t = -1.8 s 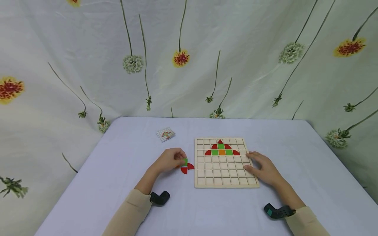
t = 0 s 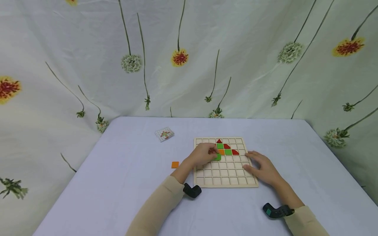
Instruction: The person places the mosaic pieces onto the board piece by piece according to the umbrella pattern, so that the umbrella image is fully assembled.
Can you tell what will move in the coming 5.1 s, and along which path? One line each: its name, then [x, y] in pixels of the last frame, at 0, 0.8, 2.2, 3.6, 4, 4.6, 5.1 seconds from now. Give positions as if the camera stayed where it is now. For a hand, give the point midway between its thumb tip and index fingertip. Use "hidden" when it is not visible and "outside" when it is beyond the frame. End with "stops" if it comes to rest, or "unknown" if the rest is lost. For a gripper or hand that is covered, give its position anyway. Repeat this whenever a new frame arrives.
orange square tile: [175, 165] [175, 165] hidden [175, 164] [174, 162] [185, 156] [208, 160]
left hand: [210, 155] [215, 156] [187, 157] [169, 164] [168, 163] [180, 156] [202, 158]

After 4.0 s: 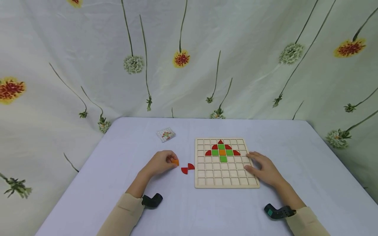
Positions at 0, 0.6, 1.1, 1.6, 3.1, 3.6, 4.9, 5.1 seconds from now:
orange square tile: [175, 162] [187, 157] [210, 160] [222, 164] [225, 165] stops
left hand: [170, 164] [181, 157] [203, 159] [215, 161] [218, 164] [209, 163] [183, 166] [183, 167]

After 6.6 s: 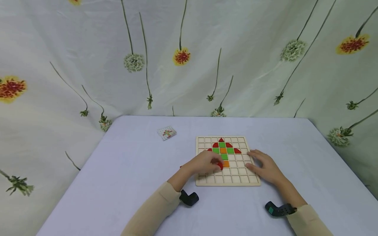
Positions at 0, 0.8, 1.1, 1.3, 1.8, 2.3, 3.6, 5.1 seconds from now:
red quarter-circle tile: [220, 166] [224, 170] stops
red quarter-circle tile: [181, 167] [181, 167] [181, 167] [181, 167] [181, 167] [181, 167] [181, 167] [189, 166]
left hand: [215, 166] [218, 168] [219, 169] [220, 169] [218, 170] [219, 172] [181, 163] [182, 167]

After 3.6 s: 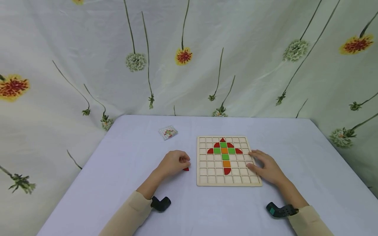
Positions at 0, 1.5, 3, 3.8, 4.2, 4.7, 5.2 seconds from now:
red quarter-circle tile: [186, 168] [191, 166] [208, 164] [221, 171] [221, 171] [221, 171] hidden
left hand: [182, 163] [184, 166] [202, 164] [215, 170] stops

